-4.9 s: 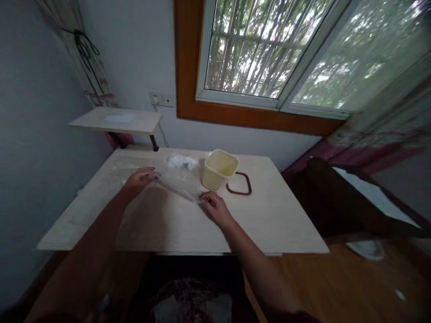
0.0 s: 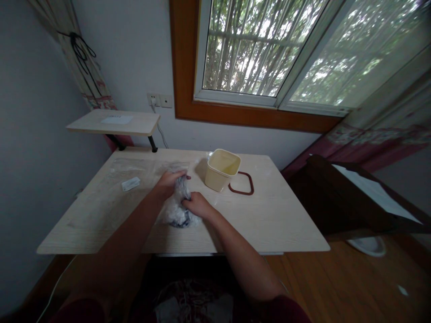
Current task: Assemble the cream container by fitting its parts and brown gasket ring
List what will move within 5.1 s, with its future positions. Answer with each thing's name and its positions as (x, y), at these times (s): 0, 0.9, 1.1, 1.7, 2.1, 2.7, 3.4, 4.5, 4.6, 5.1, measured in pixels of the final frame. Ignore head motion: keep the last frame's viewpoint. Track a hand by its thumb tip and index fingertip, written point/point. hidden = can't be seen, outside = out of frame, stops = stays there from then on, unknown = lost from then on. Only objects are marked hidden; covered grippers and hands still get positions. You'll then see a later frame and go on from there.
clear plastic bag with white contents: (178, 203) (171, 176) (187, 181) (190, 180) (190, 184) (180, 173) (177, 179) (171, 176) stops
right hand: (184, 203)/(183, 206) (191, 189)/(193, 178) (184, 191)/(189, 176) (195, 186)/(192, 182) (196, 190)/(193, 197) (199, 192)/(201, 209) (201, 194)/(205, 209) (202, 199)/(207, 208) (202, 199)/(206, 207) (205, 195)/(205, 193)

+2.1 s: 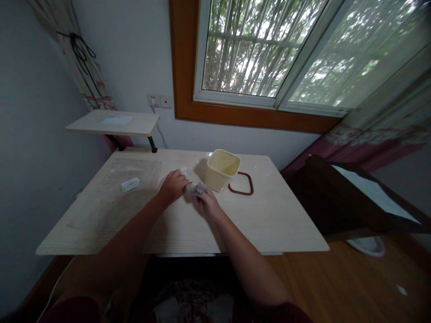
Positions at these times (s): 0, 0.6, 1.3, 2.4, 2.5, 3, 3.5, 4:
clear plastic bag with white contents: (189, 184) (180, 173) (176, 179) (171, 176) (172, 177) (173, 178) stops
left hand: (190, 185)/(187, 189) (183, 175)/(181, 177) (174, 178)/(177, 179) (190, 193)/(193, 187) (189, 194)/(190, 190) (188, 194)/(187, 193) (194, 197)/(194, 195) (196, 196)/(193, 197)
right hand: (195, 191)/(193, 197) (198, 193)/(200, 209) (200, 195)/(205, 209) (201, 200)/(207, 208) (202, 199)/(205, 207) (204, 195)/(205, 194) (200, 199)/(201, 197) (203, 196)/(204, 195)

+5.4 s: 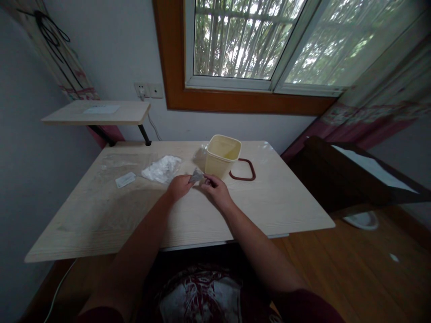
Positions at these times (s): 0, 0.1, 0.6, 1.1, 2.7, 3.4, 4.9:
right hand: (201, 185)/(202, 176) (198, 187)/(200, 175) (195, 180)/(193, 180) (204, 174)/(202, 174) (199, 176)/(197, 179) (202, 174)/(202, 174) (201, 173)/(199, 178)

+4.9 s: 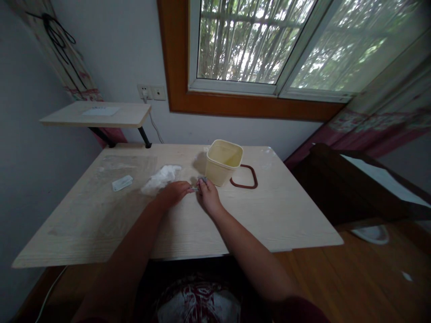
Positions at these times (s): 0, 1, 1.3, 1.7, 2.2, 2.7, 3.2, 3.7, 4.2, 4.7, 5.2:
clear plastic bag with white contents: (165, 179) (185, 178) (191, 179) (191, 175) stops
left hand: (191, 190)/(188, 193) (190, 189)/(194, 188) (190, 187)/(196, 181) (196, 196)/(199, 188) (194, 190)/(195, 190) (188, 181)/(187, 183) (191, 189)/(195, 182) (189, 188)/(197, 183) (187, 186)/(193, 187) (195, 193)/(197, 186) (192, 185)/(190, 185)
right hand: (199, 180)/(197, 185) (190, 193)/(185, 201) (196, 191)/(188, 202) (202, 186)/(200, 195) (198, 187)/(200, 196) (197, 181)/(194, 191) (198, 183)/(198, 188) (198, 183)/(198, 191) (197, 184)/(199, 190) (198, 184)/(201, 189) (197, 184)/(196, 191)

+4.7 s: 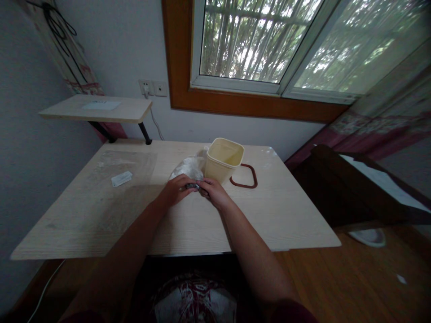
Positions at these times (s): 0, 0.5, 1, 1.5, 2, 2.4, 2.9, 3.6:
left hand: (195, 191)/(197, 184) (192, 183)/(190, 183) stops
right hand: (198, 182)/(200, 187) (197, 182)/(196, 189) (199, 182)/(199, 186) (198, 186)/(196, 183) (197, 188)/(195, 185) stops

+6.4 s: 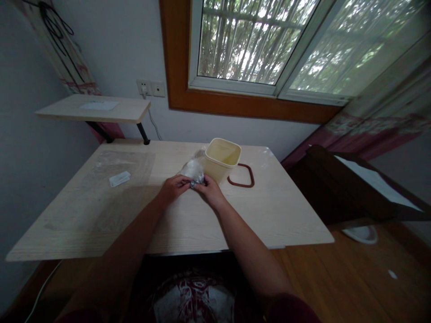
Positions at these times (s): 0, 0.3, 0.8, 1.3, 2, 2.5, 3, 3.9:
left hand: (190, 185)/(192, 182) (184, 180)/(185, 178) (187, 185)/(189, 184) (186, 182)/(187, 182) (188, 181)/(184, 182) (187, 179)/(182, 179) (187, 184)/(191, 178) (186, 182)/(186, 181)
right hand: (192, 185)/(194, 179) (196, 182)/(200, 179) (190, 191)/(188, 185) (189, 192)/(191, 189) (189, 189)/(189, 187) (189, 188)/(190, 183) stops

